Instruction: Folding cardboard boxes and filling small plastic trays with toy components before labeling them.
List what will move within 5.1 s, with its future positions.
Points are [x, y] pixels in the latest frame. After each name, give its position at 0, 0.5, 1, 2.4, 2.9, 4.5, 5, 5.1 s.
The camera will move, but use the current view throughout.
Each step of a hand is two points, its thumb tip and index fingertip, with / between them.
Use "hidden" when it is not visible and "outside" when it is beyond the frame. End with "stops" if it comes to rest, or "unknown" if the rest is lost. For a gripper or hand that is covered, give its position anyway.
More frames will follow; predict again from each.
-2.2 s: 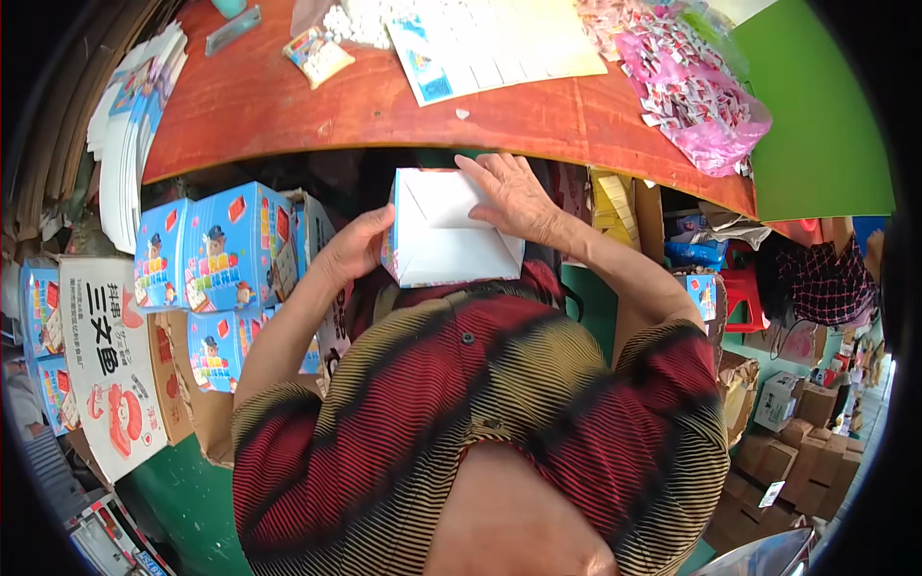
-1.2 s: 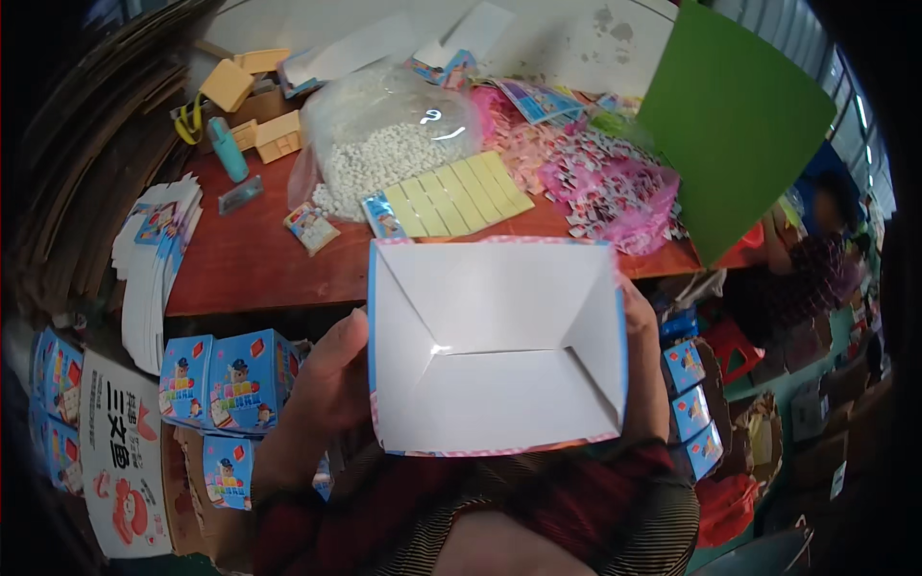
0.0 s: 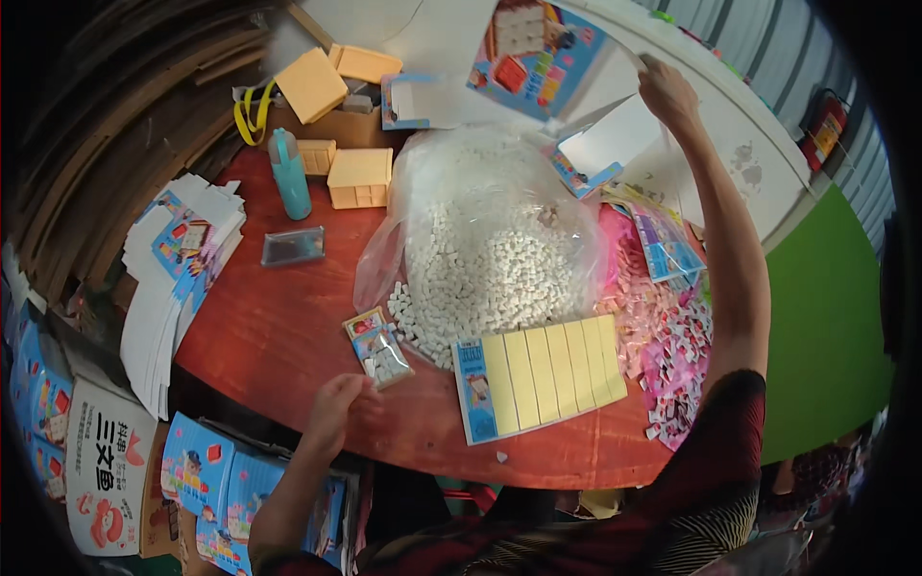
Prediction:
blue printed cardboard box: [540, 60] [531, 113] [513, 136] [533, 160] stops
blue printed cardboard box: [176, 259] [176, 259] [176, 259] [144, 196] [376, 395] [592, 516] [510, 574] [486, 571]
left hand: [358, 379]/[372, 385] [327, 380]/[338, 383] [295, 379]/[299, 378] [78, 206]/[77, 205] [124, 399]/[135, 391] [610, 553]/[615, 504] outside outside
right hand: [648, 73]/[644, 66] [536, 146]/[529, 116] [554, 175]/[538, 147] [500, 292]/[493, 263] [640, 299]/[615, 268] outside/[683, 575] [575, 532]/[563, 503] [619, 503]/[626, 471]

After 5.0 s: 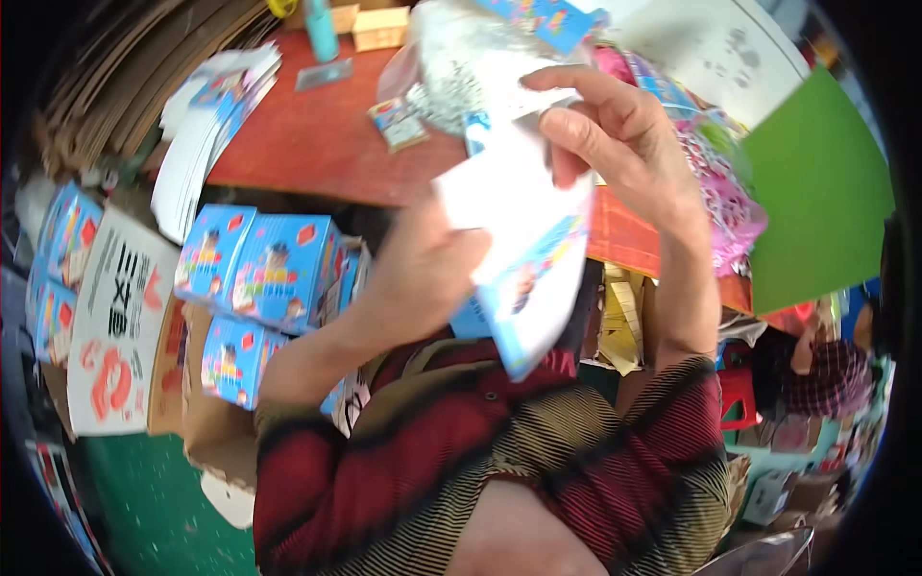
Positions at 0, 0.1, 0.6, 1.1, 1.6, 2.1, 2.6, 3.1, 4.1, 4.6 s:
blue printed cardboard box: [521, 245] [505, 240] [538, 251] [535, 250] [526, 254] [536, 275] [545, 273] [539, 293] [453, 286] [503, 268]
left hand: [497, 235]/[520, 204] [435, 233]/[465, 213] [422, 164]/[444, 136] [452, 150]/[468, 132] [394, 114]/[456, 144] [398, 124]/[452, 171] [535, 291]/[532, 246] [515, 346]/[527, 336] [429, 316]/[434, 312] [441, 300]/[444, 296]
right hand: [570, 121]/[553, 101] [612, 127]/[607, 96] [647, 218]/[644, 188] [619, 216]/[616, 191] [610, 217]/[609, 196] [579, 278]/[584, 256] [575, 275]/[580, 264] [545, 300]/[527, 296] [516, 340]/[503, 332] [562, 319]/[568, 315]

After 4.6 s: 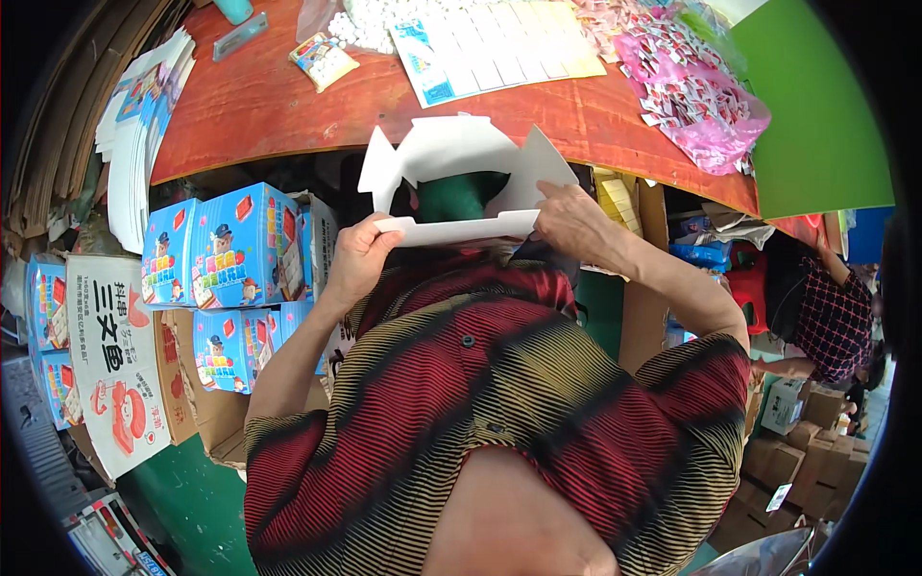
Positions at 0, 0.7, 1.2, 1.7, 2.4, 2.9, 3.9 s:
blue printed cardboard box: [461, 187] [451, 197] [443, 195] [445, 191] [445, 197] [441, 197] [443, 207]
left hand: [404, 235]/[408, 229] [397, 211]/[387, 211] [409, 214]/[386, 203] [388, 216]/[336, 202] [394, 204]/[398, 180] [400, 188]/[392, 168] [419, 193]/[415, 183]
right hand: [548, 231]/[554, 226] [497, 216]/[513, 200] [506, 220]/[542, 190] [518, 198]/[538, 149] [517, 213]/[483, 177] [518, 215]/[489, 171] [508, 234]/[485, 187]

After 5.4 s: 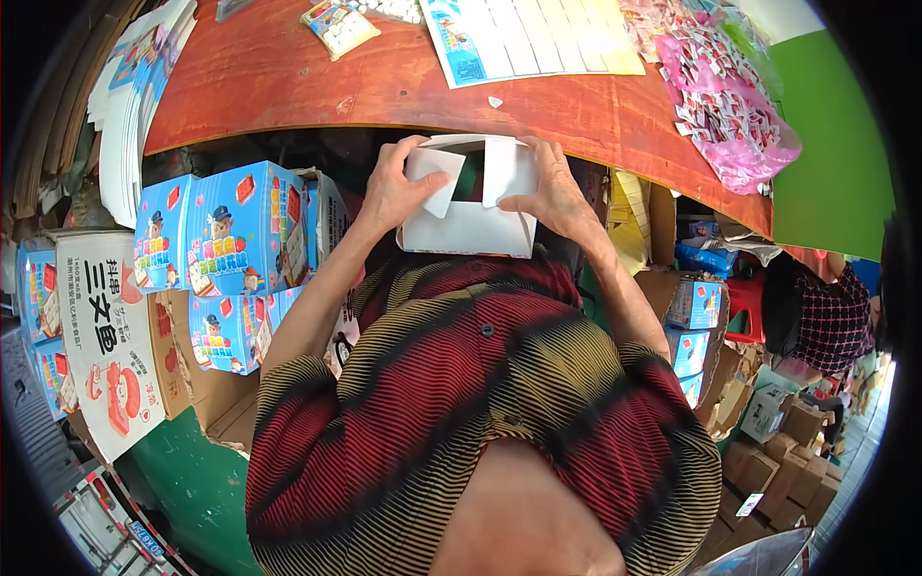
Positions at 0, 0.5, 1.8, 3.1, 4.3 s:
left hand: [448, 184]/[423, 142] [454, 178]/[426, 144] [448, 198]/[411, 140] [442, 203]/[409, 148] [435, 194]/[396, 146]
right hand: [509, 208]/[525, 145] [509, 208]/[528, 143] [479, 207]/[526, 133] [503, 194]/[504, 138] [494, 217]/[482, 167]

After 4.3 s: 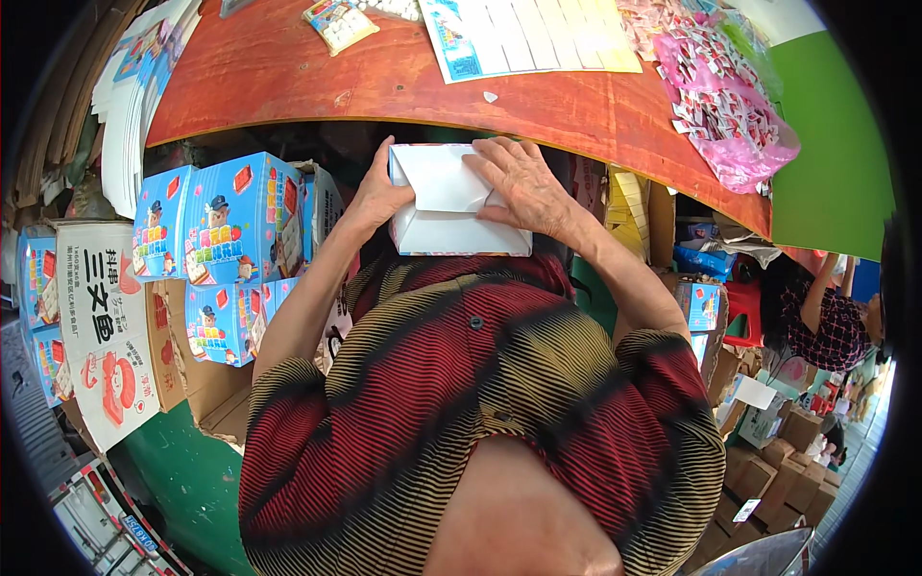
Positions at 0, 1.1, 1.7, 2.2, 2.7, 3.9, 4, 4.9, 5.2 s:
blue printed cardboard box: [461, 200] [463, 197] [467, 196] [469, 196] [468, 201] [467, 207] [469, 207] [475, 212] [576, 261]
left hand: [431, 188]/[393, 141] [438, 200]/[412, 155] [435, 202]/[437, 181] [434, 208]/[446, 184] [434, 206]/[445, 188] [433, 198]/[444, 177] [434, 196]/[444, 176] [455, 191]/[468, 178] [548, 234]/[569, 187]
right hand: [489, 212]/[477, 162] [501, 214]/[472, 169] [481, 211]/[473, 157] [484, 196]/[482, 154] [488, 196]/[476, 160] [490, 197]/[486, 151] [489, 197]/[486, 149] [527, 178]/[515, 140] [668, 116]/[639, 76]

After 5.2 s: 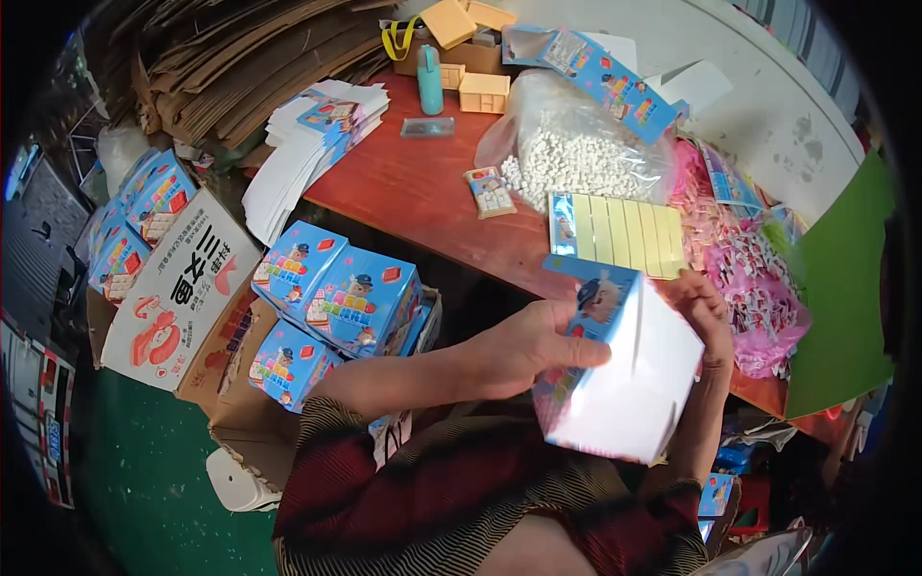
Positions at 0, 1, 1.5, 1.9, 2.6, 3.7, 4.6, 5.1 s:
blue printed cardboard box: [617, 367] [361, 130] [361, 154] [371, 152] [362, 148] stops
left hand: [604, 354]/[618, 336] [417, 163]/[413, 166] [412, 187]/[402, 189] [415, 201]/[404, 193] [446, 369]/[437, 367] [468, 344]/[458, 348] [467, 124]/[463, 125] [460, 91]/[445, 110]
right hand: [693, 305]/[679, 277] [639, 307]/[631, 296] [616, 318]/[611, 305] [611, 374]/[605, 356] [624, 454]/[620, 457] [582, 501]/[583, 508] [573, 179]/[566, 176] [493, 95]/[495, 79]

